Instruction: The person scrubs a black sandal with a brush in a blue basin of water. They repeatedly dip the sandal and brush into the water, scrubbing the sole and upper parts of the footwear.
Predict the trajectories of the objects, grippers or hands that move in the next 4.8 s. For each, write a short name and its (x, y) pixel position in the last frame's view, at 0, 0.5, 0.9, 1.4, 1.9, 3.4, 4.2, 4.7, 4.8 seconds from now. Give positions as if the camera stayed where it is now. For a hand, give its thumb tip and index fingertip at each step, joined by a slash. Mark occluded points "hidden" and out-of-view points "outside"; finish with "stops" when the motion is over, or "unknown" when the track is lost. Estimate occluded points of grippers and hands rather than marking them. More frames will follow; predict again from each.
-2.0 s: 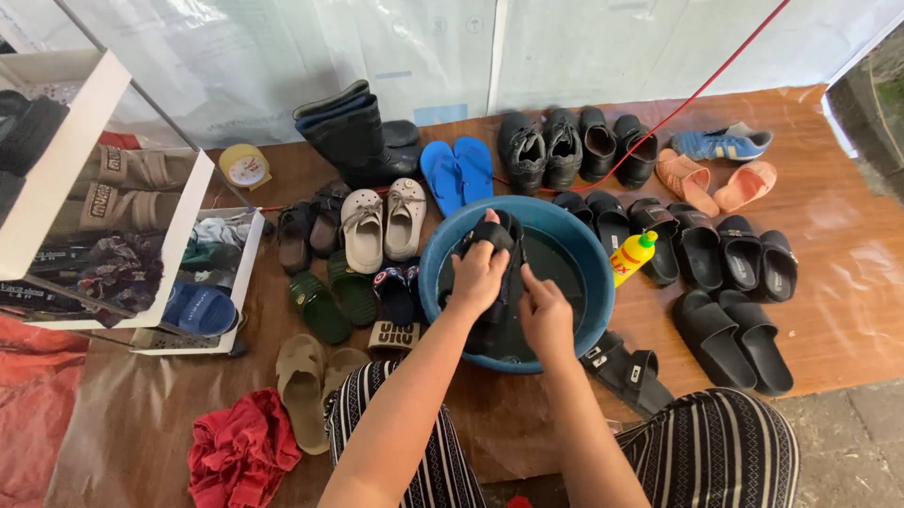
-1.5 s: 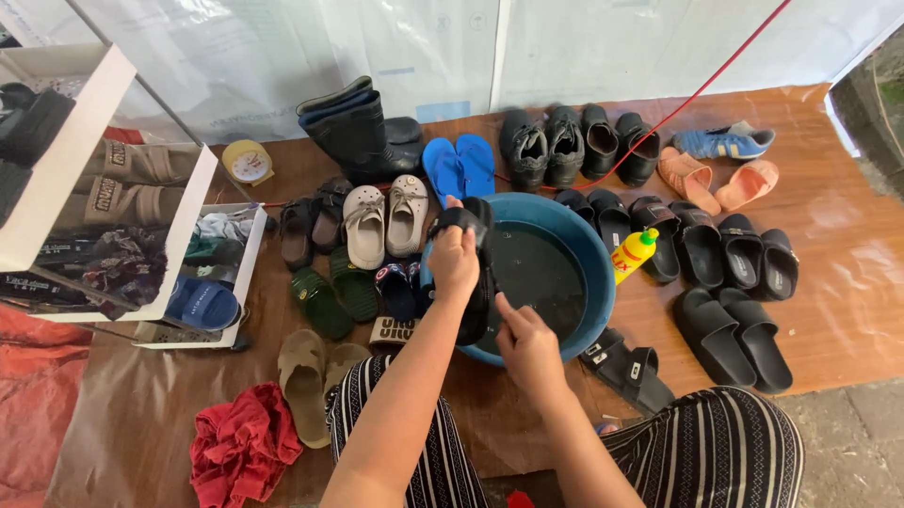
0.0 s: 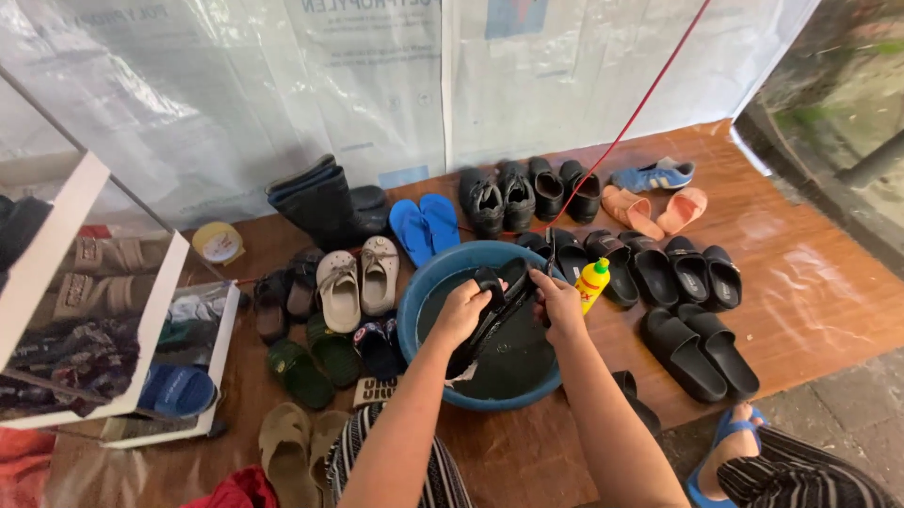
black strapped sandal: (494, 308) (490, 281) (476, 276) (458, 285) (473, 286) (492, 293) (472, 281) stops
thin dark scrubbing brush: (549, 261) (538, 263) (533, 312) (521, 321) (523, 314) (515, 288) (484, 307) stops
left hand: (498, 288)/(501, 288) (489, 312)/(461, 281) (468, 303)/(445, 273) (453, 301)/(457, 272) (455, 303)/(472, 280) (471, 314)/(471, 254) (450, 305)/(460, 286) (447, 300)/(459, 287) (444, 299)/(457, 288)
right hand: (533, 270)/(534, 280) (504, 292)/(508, 293) (534, 327)/(537, 305) (551, 329)/(543, 326) (571, 322)/(549, 310) (491, 323)/(505, 298) (507, 314)/(498, 306) stops

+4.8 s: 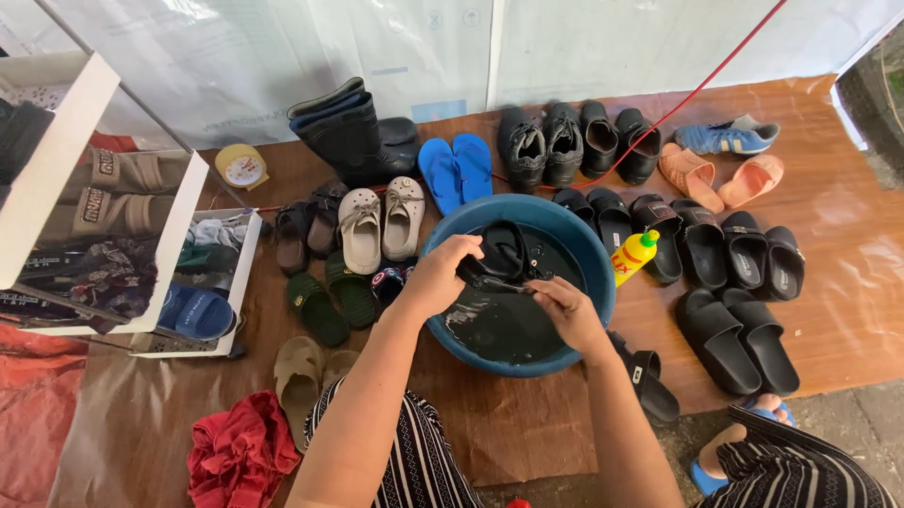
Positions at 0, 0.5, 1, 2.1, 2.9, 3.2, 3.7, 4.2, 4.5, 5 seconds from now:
black strapped sandal: (496, 257) (493, 258) (476, 270) (478, 251) (490, 266) (483, 258) (486, 257) (473, 263) stops
thin dark scrubbing brush: (506, 286) (507, 288) (528, 330) (519, 285) (506, 287) (535, 293) (512, 290) (518, 347) (508, 298) (523, 295)
left hand: (460, 271)/(476, 261) (452, 272)/(474, 263) (434, 275)/(463, 266) (440, 265)/(457, 246) (455, 272)/(473, 260) (452, 266)/(463, 253) (446, 261)/(463, 248) (431, 263)/(459, 252) (429, 266)/(458, 255) (435, 273)/(460, 257)
right hand: (534, 295)/(526, 286) (526, 296)/(519, 287) (548, 329)/(548, 335) (539, 302)/(536, 291) (525, 297)/(522, 284) (554, 308)/(549, 297) (532, 302)/(527, 293) (544, 345)/(533, 346) (542, 310)/(528, 297) (553, 312)/(544, 301)

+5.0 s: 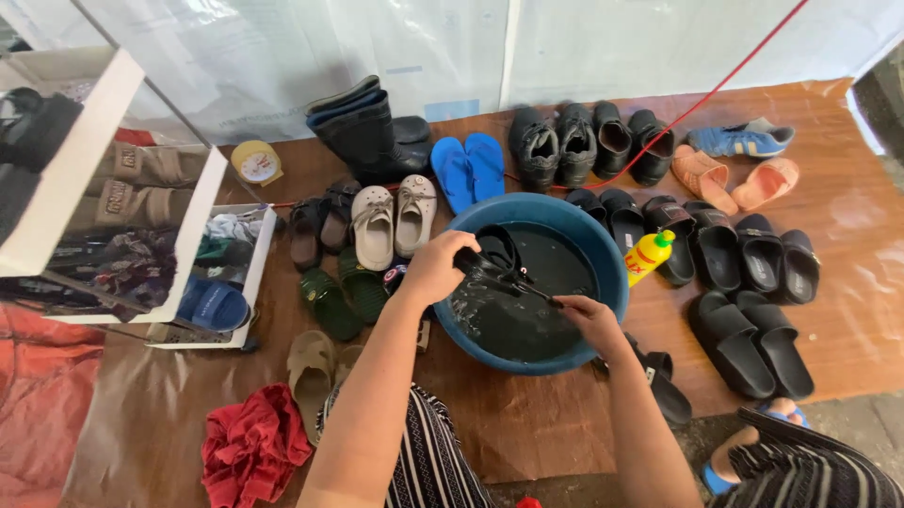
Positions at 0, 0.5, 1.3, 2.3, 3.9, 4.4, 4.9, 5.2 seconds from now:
black strapped sandal: (490, 261) (495, 260) (484, 276) (519, 294) (540, 236) (535, 222) (520, 226) (520, 245)
thin dark scrubbing brush: (537, 294) (516, 285) (558, 278) (536, 228) (524, 175) (527, 196) (513, 204) (513, 216)
left hand: (451, 268)/(477, 252) (458, 268)/(486, 253) (464, 278)/(491, 269) (490, 404)/(501, 355) (525, 286)/(513, 271) unknown
right hand: (566, 311)/(558, 300) (543, 299)/(539, 289) (570, 311)/(567, 296) (524, 284)/(543, 268) (527, 225)/(569, 222) (525, 238)/(560, 234) (524, 222)/(538, 256) (532, 222)/(531, 249)

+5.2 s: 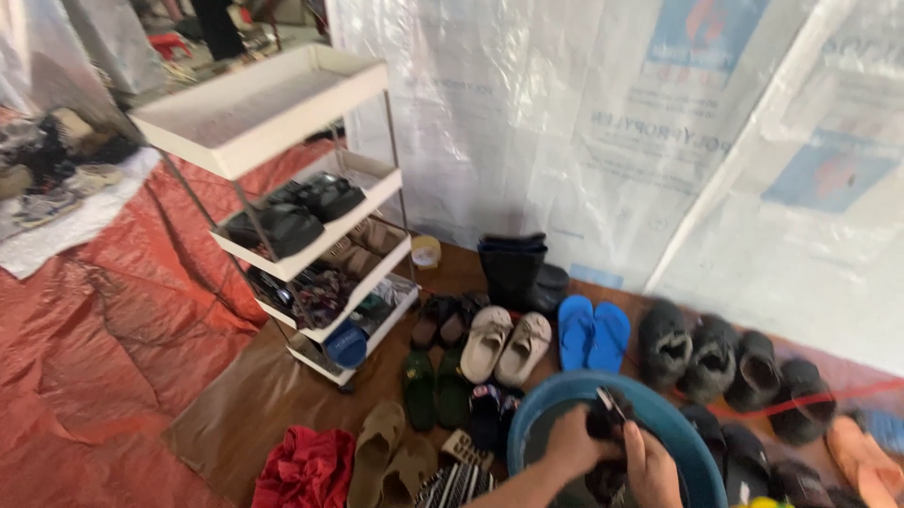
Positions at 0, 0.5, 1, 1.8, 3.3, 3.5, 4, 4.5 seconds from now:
black strapped sandal: (610, 440) (626, 423) (606, 419) (606, 432) (563, 396) (567, 398) (567, 401) (568, 411)
thin dark scrubbing brush: (613, 409) (647, 412) (651, 419) (640, 422) (644, 502) (642, 485) (633, 433) (613, 440)
left hand: (628, 449)/(595, 422) (616, 430)/(603, 396) (589, 414)/(589, 390) (600, 430)/(586, 385) (544, 391)/(536, 358) (550, 393)/(549, 361) (556, 400)/(549, 362) (552, 406)/(551, 375)
right hand: (630, 426)/(620, 450) (667, 426)/(659, 417) (672, 429)/(666, 431) (649, 431)/(645, 429) outside outside (638, 475)/(642, 447) (627, 477)/(626, 457)

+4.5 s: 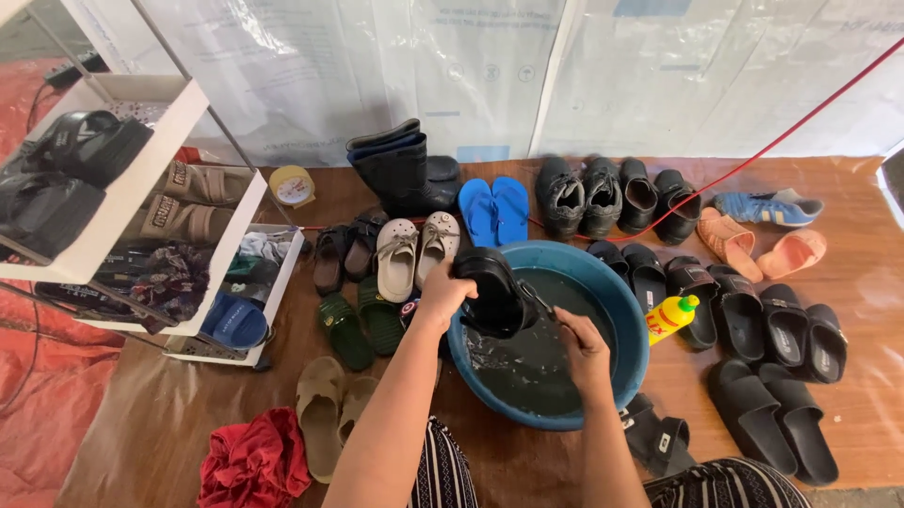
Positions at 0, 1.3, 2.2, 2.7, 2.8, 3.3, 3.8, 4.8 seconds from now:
black strapped sandal: (492, 292) (491, 282) (486, 276) (485, 275) (484, 275) (481, 270) (486, 270) (477, 277)
thin dark scrubbing brush: (540, 301) (538, 296) (548, 303) (558, 306) (559, 306) (547, 299) (554, 295) (542, 352)
left hand: (476, 293)/(465, 264) (476, 286)/(462, 250) (469, 280)/(451, 247) (464, 279)/(447, 246) (462, 279)/(446, 246) (461, 274)/(446, 237) (467, 271)/(450, 236) (469, 274)/(449, 242)
right hand: (559, 328)/(555, 311) (560, 329)/(555, 310) (557, 340)/(558, 318) (572, 337)/(570, 316) (573, 339)/(571, 317) (567, 339)/(561, 313) (570, 338)/(566, 309) (559, 370)/(550, 350)

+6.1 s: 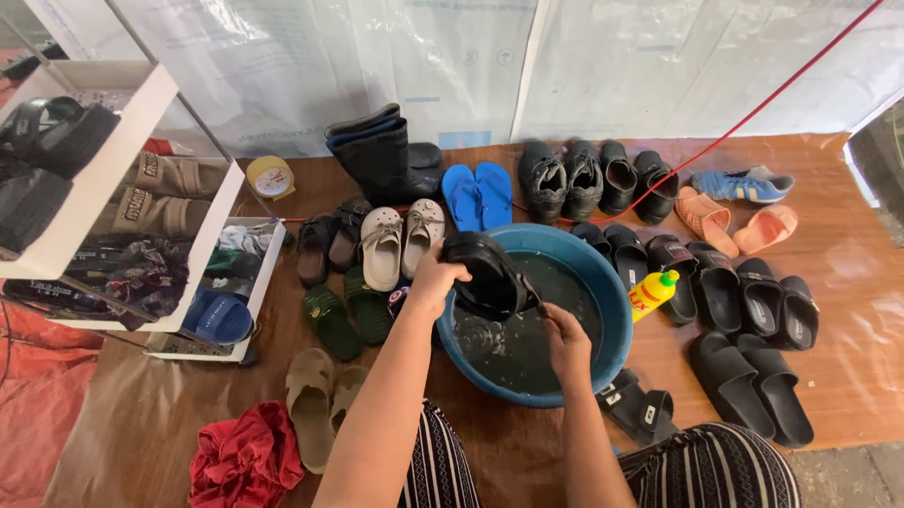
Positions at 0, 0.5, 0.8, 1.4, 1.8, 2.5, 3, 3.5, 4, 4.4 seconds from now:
black strapped sandal: (486, 275) (494, 280) (475, 279) (478, 271) (470, 267) (463, 260) (469, 261) (460, 255) (484, 287) (480, 283)
thin dark scrubbing brush: (533, 294) (536, 292) (532, 301) (541, 302) (535, 322) (534, 289) (537, 293) (534, 296) (524, 281) (519, 292)
left hand: (472, 278)/(456, 241) (480, 282)/(467, 243) (465, 279)/(459, 247) (462, 272)/(452, 240) (452, 274)/(435, 243) (441, 250)/(422, 246) (439, 253)/(420, 247) (439, 247)/(418, 245) (475, 283)/(462, 248) (470, 285)/(451, 246)
right hand: (548, 321)/(543, 308) (549, 316)/(546, 301) (555, 328)/(551, 312) (554, 329)/(551, 312) (565, 349)/(554, 335) (544, 326)/(544, 307) (542, 327)/(544, 307) (540, 331)/(541, 314) (534, 316)/(532, 297) (537, 323)/(534, 309)

